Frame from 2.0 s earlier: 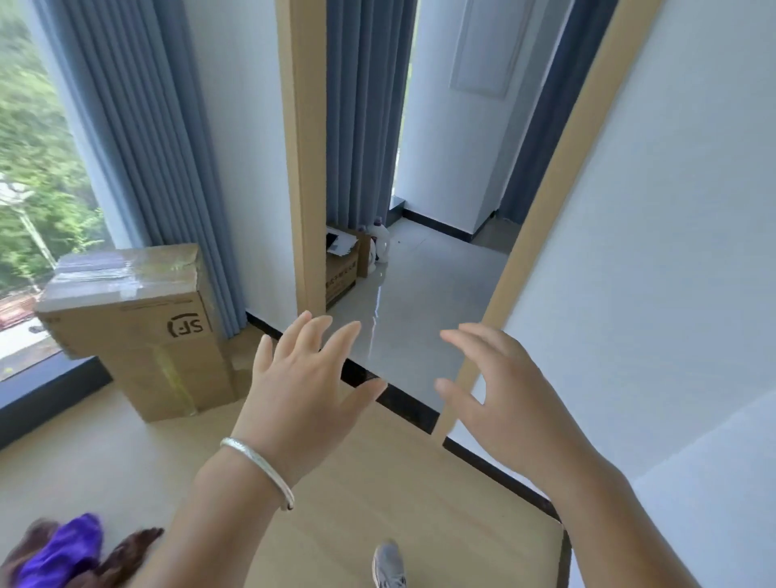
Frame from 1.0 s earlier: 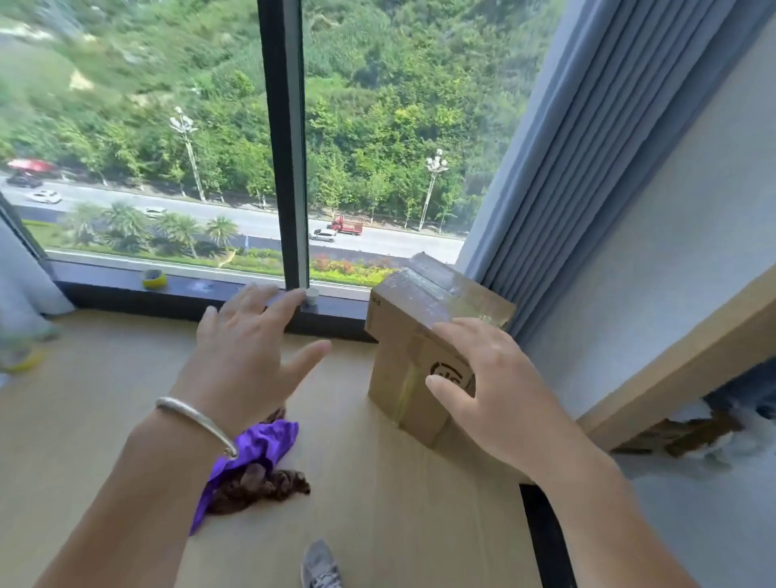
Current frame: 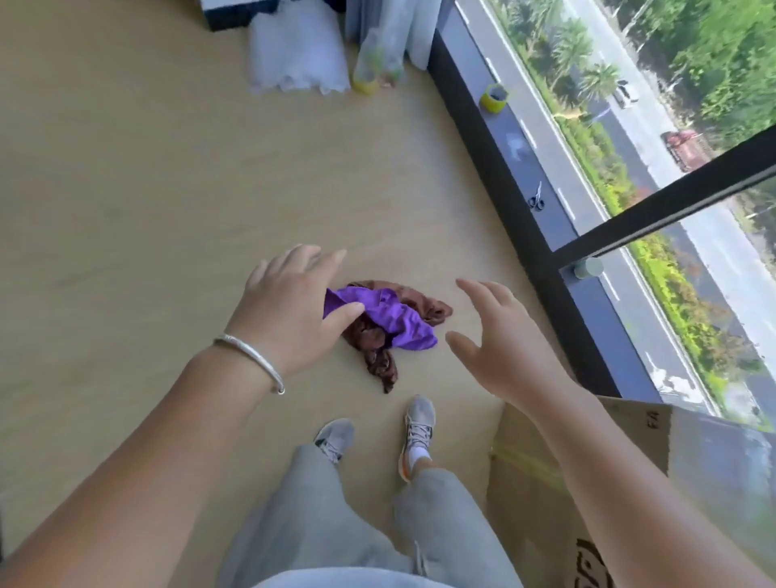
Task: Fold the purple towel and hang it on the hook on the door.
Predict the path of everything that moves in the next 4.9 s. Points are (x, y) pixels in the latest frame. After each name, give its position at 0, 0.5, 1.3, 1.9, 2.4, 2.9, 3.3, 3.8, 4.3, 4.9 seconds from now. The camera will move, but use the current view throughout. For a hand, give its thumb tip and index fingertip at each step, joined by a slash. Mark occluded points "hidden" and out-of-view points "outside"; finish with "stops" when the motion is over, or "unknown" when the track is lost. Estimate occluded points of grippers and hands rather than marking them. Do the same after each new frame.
purple towel: (388, 315) (388, 315) (384, 306) (371, 314) (312, 275) (144, 231) (119, 300) (207, 378) (228, 379) (238, 361)
left hand: (360, 300)/(342, 245) (381, 324)/(372, 297) (333, 309)/(333, 288) (319, 314)/(320, 311) (205, 286)/(214, 288) (10, 220)/(26, 220) (29, 351)/(47, 339) (166, 459)/(173, 457) (171, 380)/(172, 384) (228, 386)/(221, 372)
right hand: (451, 331)/(456, 276) (422, 338)/(429, 308) (359, 320)/(356, 295) (381, 289)/(376, 278) (322, 218)/(318, 208) (192, 165)/(199, 162) (203, 285)/(197, 277) (264, 401)/(264, 394) (251, 338)/(259, 341) (264, 369)/(257, 355)

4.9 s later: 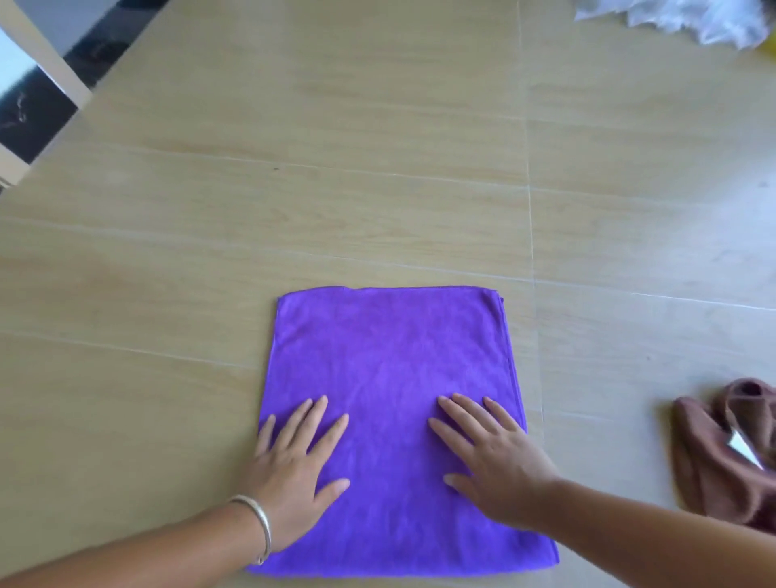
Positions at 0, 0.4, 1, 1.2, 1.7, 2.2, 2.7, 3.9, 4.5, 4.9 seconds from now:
purple towel: (393, 424) (394, 347) (393, 355) (388, 408) hidden hidden hidden hidden hidden hidden
left hand: (344, 483)/(344, 427) (352, 410)/(348, 358) (292, 465)/(298, 414) (221, 470)/(263, 414) unknown
right hand: (450, 489)/(441, 432) (437, 415)/(437, 362) (486, 477)/(484, 427) (541, 519)/(537, 472) unknown

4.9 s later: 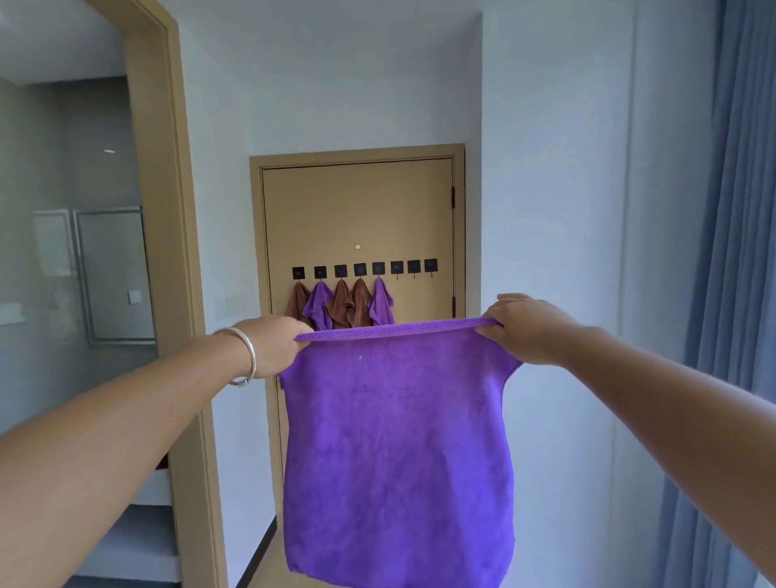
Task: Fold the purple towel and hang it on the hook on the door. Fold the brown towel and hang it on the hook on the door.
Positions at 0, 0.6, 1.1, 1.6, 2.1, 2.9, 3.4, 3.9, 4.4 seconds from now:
purple towel: (398, 452) (387, 390) (361, 348) (377, 330) (386, 314) (395, 299) (399, 305) (404, 310) (396, 303)
left hand: (300, 333)/(301, 356) (324, 319)/(323, 331) (319, 304)/(330, 294) (341, 294)/(353, 291) (355, 290)/(371, 285) (379, 275)/(387, 274) (391, 291)/(394, 290) (395, 303)/(396, 299) (408, 281)/(410, 278)
right hand: (476, 322)/(485, 330) (439, 311)/(448, 320) (402, 297)/(412, 304) (408, 289)/(411, 295) (412, 282)/(413, 286) (415, 271)/(406, 273) (404, 290)/(403, 286) (402, 292)/(400, 286) (424, 292)/(424, 290)

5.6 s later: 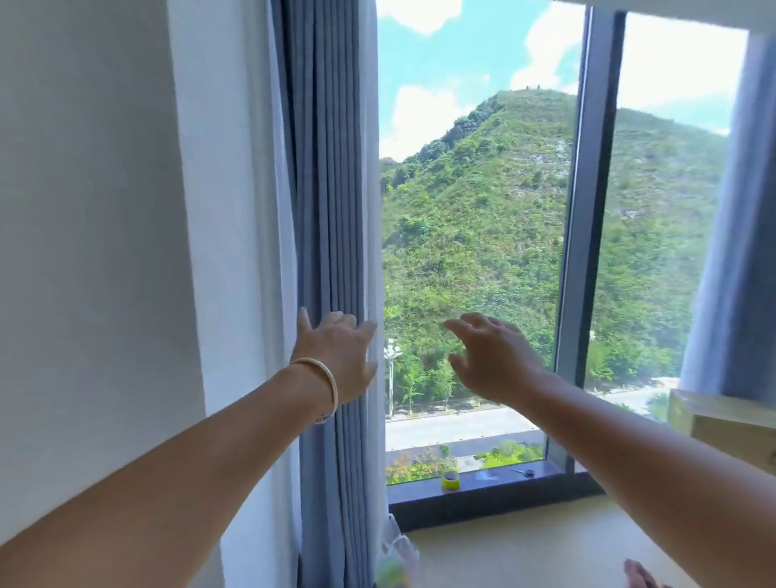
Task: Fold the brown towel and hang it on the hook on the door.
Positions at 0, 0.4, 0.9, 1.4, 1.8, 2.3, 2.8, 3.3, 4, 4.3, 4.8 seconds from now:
left hand: (378, 353)/(373, 321) (707, 410)/(673, 353) outside outside outside outside outside outside outside outside outside
right hand: (447, 353)/(445, 318) outside/(769, 398) outside outside outside outside outside outside outside outside outside

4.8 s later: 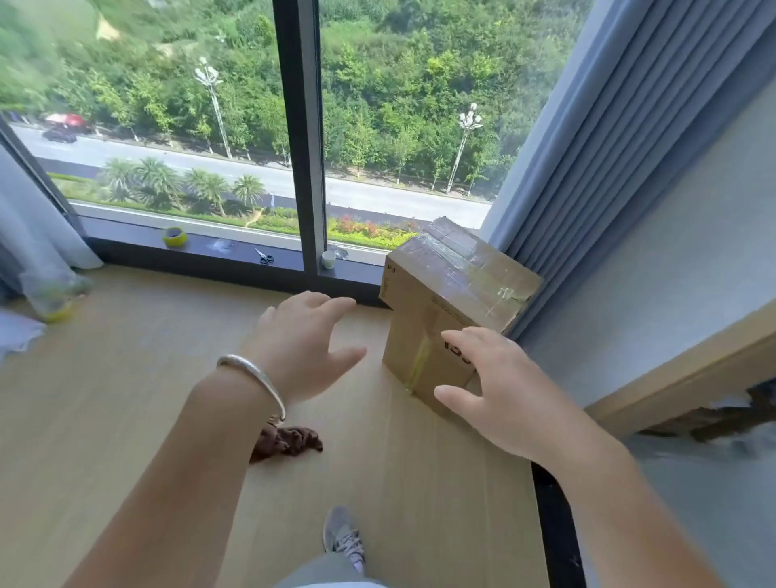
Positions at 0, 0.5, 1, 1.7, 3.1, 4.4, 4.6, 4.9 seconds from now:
brown towel: (287, 443) (287, 443) (287, 443) (287, 443) (281, 465) (170, 472) (95, 482) (84, 507)
left hand: (367, 339)/(357, 289) (246, 296)/(226, 275) (243, 360)/(216, 360) (271, 436)/(257, 436) (275, 478)/(266, 483) (101, 522)/(98, 535) (1, 550)/(4, 569) outside
right hand: (436, 379)/(441, 320) (319, 300)/(308, 268) (304, 324)/(280, 312) (302, 412)/(294, 406) (310, 423)/(311, 421) (171, 404)/(169, 415) (106, 398)/(101, 410) (129, 416)/(131, 424)

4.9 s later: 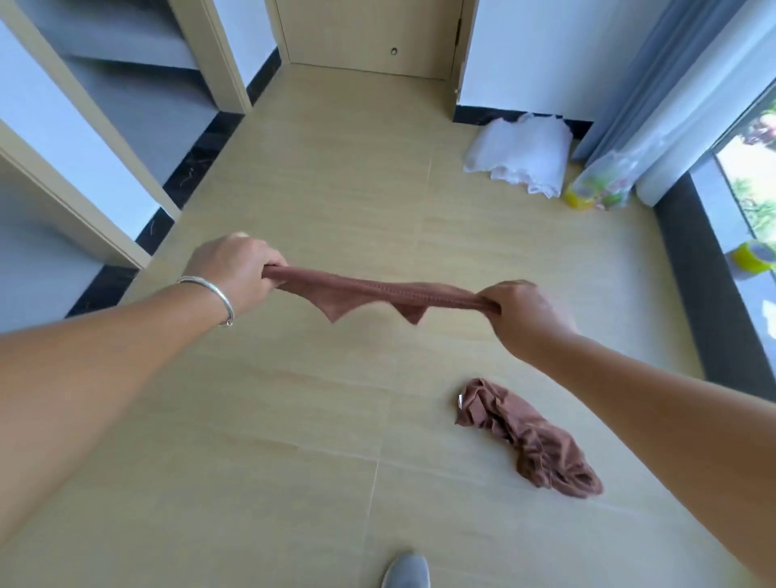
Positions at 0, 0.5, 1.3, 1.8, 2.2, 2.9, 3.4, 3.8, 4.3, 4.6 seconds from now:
brown towel: (376, 295) (335, 480) (346, 480) (351, 474) (352, 435) (347, 453) (297, 553) outside hidden hidden
left hand: (281, 270)/(280, 285) (249, 551)/(251, 549) (300, 419)/(300, 413) (332, 480)/(334, 451) (335, 442)/(338, 418) (296, 487)/(307, 468) (244, 500)/(242, 494) (70, 370)/(119, 346) unknown
right hand: (489, 304)/(479, 309) (418, 555)/(411, 547) (404, 427)/(415, 429) (384, 487)/(385, 462) (378, 442)/(378, 420) (392, 502)/(395, 483) (405, 519)/(400, 503) (428, 449)/(428, 397) unknown

